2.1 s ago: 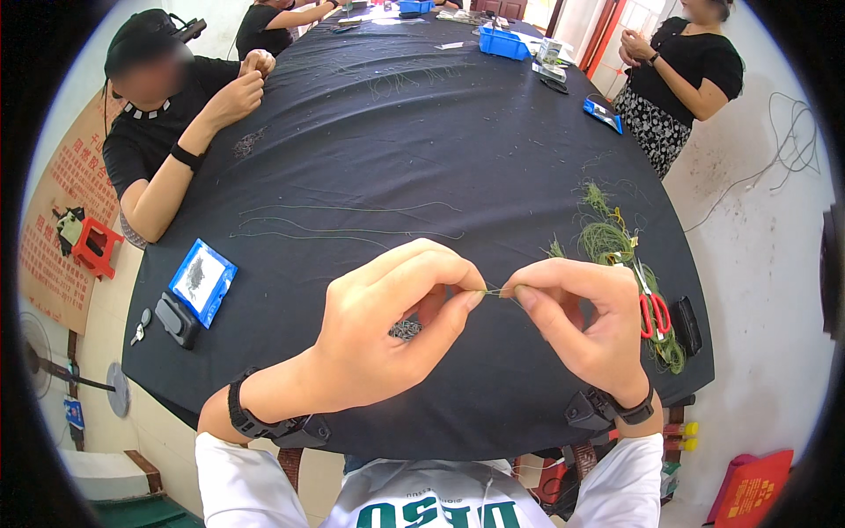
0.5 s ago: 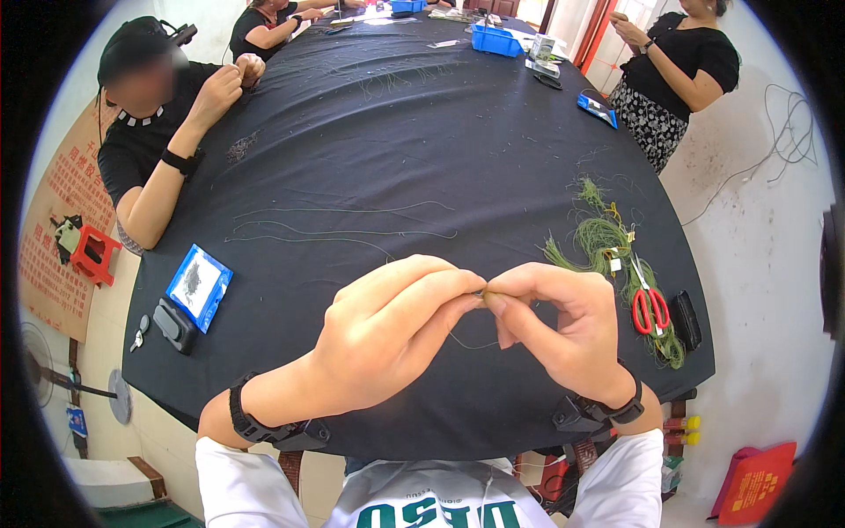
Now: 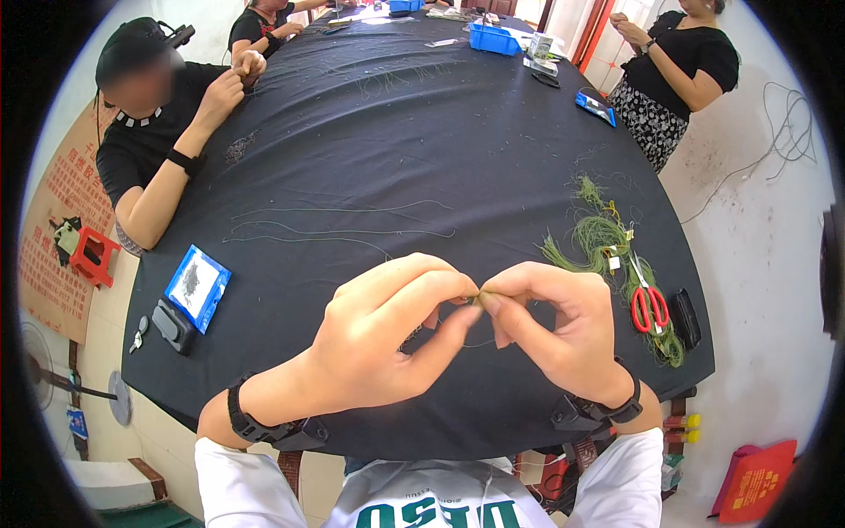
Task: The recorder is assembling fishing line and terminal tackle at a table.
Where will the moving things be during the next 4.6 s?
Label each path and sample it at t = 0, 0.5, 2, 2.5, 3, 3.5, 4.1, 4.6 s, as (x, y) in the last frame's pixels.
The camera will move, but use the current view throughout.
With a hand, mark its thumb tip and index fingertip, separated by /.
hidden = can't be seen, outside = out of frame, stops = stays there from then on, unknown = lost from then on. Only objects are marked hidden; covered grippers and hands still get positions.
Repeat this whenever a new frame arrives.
green fishing line with hook: (478, 297) (477, 297) (467, 278) (495, 298) (490, 293) (493, 296) (494, 307) (493, 303)
left hand: (462, 301)/(470, 288) (456, 300)/(465, 292) (440, 274)/(451, 265) (466, 309)/(478, 304) (448, 301)/(460, 288) (458, 308)/(467, 293) (460, 316)/(475, 306) (457, 320)/(470, 306)
right hand: (493, 300)/(483, 300) (493, 301)/(482, 301) (480, 321)/(474, 308) (511, 285)/(511, 269) (520, 296)/(518, 284) (518, 296)/(518, 283) (510, 303)/(513, 286) (508, 296)/(511, 282)

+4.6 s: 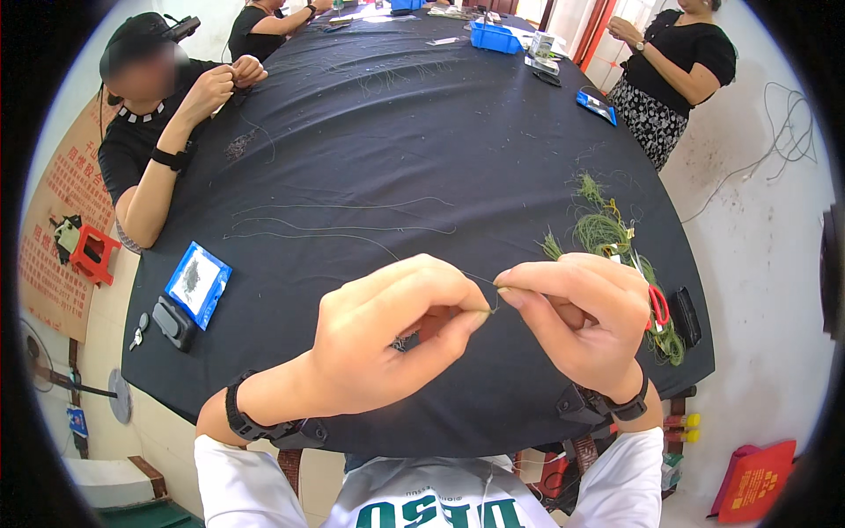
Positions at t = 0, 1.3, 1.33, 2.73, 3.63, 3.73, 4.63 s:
green fishing line with hook: (496, 301) (486, 276) (486, 274) (491, 296) (494, 298) stops
left hand: (460, 318)/(474, 304) (450, 276)/(457, 265) (451, 274)/(458, 266) (463, 304)/(478, 293) (463, 310)/(474, 298) (460, 311)/(470, 296) (461, 307)/(477, 302)
right hand: (511, 294)/(515, 280) (517, 283)/(515, 277) (520, 277)/(515, 275) (507, 274)/(502, 262) (504, 273)/(495, 264) (495, 284)/(485, 275) (515, 292)/(511, 271)

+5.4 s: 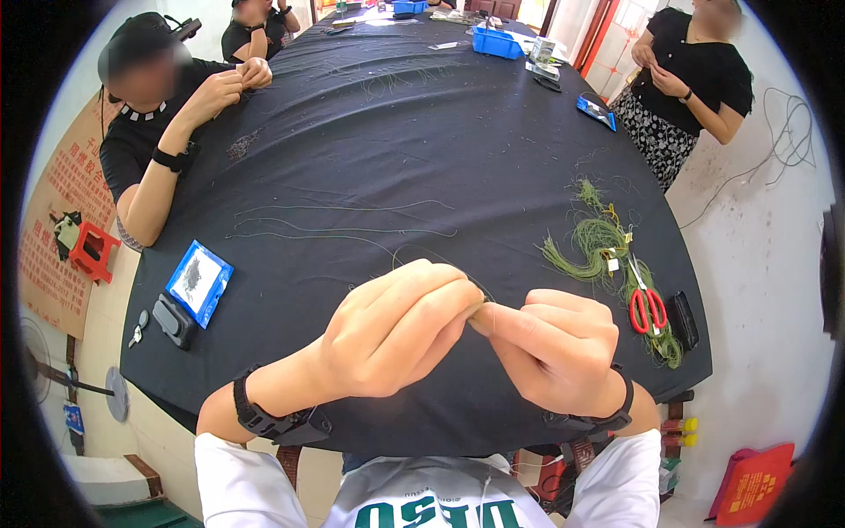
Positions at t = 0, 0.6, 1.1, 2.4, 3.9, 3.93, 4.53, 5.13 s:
green fishing line with hook: (485, 300) (499, 300) (517, 316) (520, 324) (520, 327) (520, 330) (521, 332) (511, 321)
left hand: (460, 295)/(472, 288) (472, 295)/(485, 287) (484, 327)/(497, 314) (479, 320)/(501, 316) (480, 331)/(497, 319) (482, 333)/(498, 322) (482, 325)/(505, 320) (481, 322)/(498, 313)
right hand: (488, 329)/(482, 306) (522, 329)/(513, 303) (533, 304)/(534, 284) (546, 341)/(539, 317) (545, 343)/(538, 318) (546, 333)/(541, 308) (533, 351)/(532, 331) (506, 326)/(490, 321)

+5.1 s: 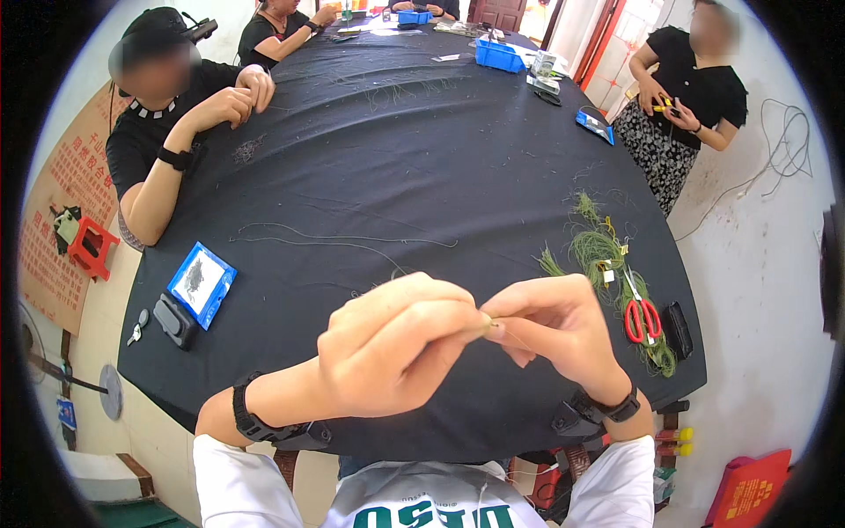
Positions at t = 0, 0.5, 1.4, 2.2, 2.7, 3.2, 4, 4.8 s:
green fishing line with hook: (491, 321) (461, 278) (488, 293) (482, 298) (477, 294) (483, 286) (510, 256) (559, 254)
left hand: (464, 321)/(477, 313) (442, 277)/(455, 270) (465, 295)/(475, 285) (467, 309)/(482, 281) (471, 309)/(467, 297) (459, 294)/(457, 286) (466, 284)/(463, 283) (464, 301)/(460, 299)
right hand: (488, 326)/(473, 321) (461, 287)/(450, 289) (494, 299)/(493, 289) (497, 301)/(484, 290) (489, 299)/(479, 287) (509, 277)/(498, 277) (636, 184)/(620, 185) (721, 185)/(718, 178)

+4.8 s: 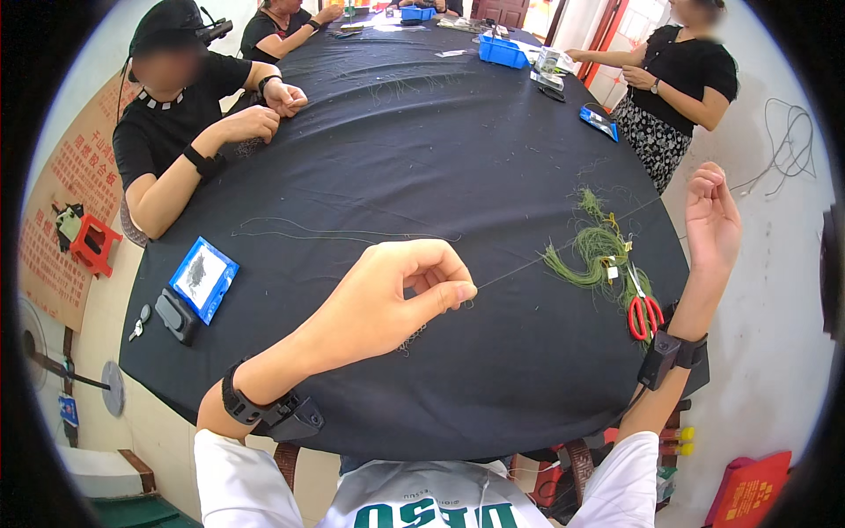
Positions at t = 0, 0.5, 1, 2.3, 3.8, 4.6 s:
green fishing line with hook: (561, 248) (566, 249) (479, 278) (493, 291) (485, 288) (484, 289)
left hand: (466, 295)/(461, 293) (467, 295)/(461, 294) (461, 281)/(459, 273) (463, 296)/(476, 286) (460, 294)/(464, 288) unknown
right hand: (724, 181)/(721, 174) (724, 181)/(719, 169) (504, 290)/(494, 265) (507, 296)/(499, 302) (494, 297)/(486, 290) (511, 300)/(500, 294)

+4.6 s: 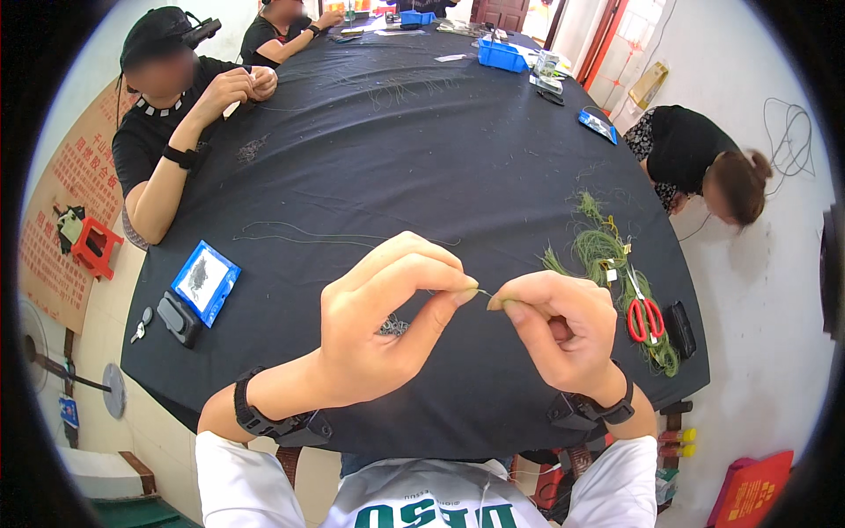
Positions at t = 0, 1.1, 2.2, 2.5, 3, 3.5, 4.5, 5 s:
green fishing line with hook: (485, 293) (341, 201) (380, 206) stops
bundle of green fishing lines: (597, 248) (597, 248) (597, 248) (597, 248) (603, 254) (610, 256) (603, 269) (595, 261)
right hand: (512, 305)/(500, 299) (448, 201)/(450, 204) (572, 225)/(574, 219) (569, 233)/(572, 228) (544, 274)/(547, 269) (535, 291)/(535, 286) (579, 255)/(575, 247) (592, 267)/(592, 260)

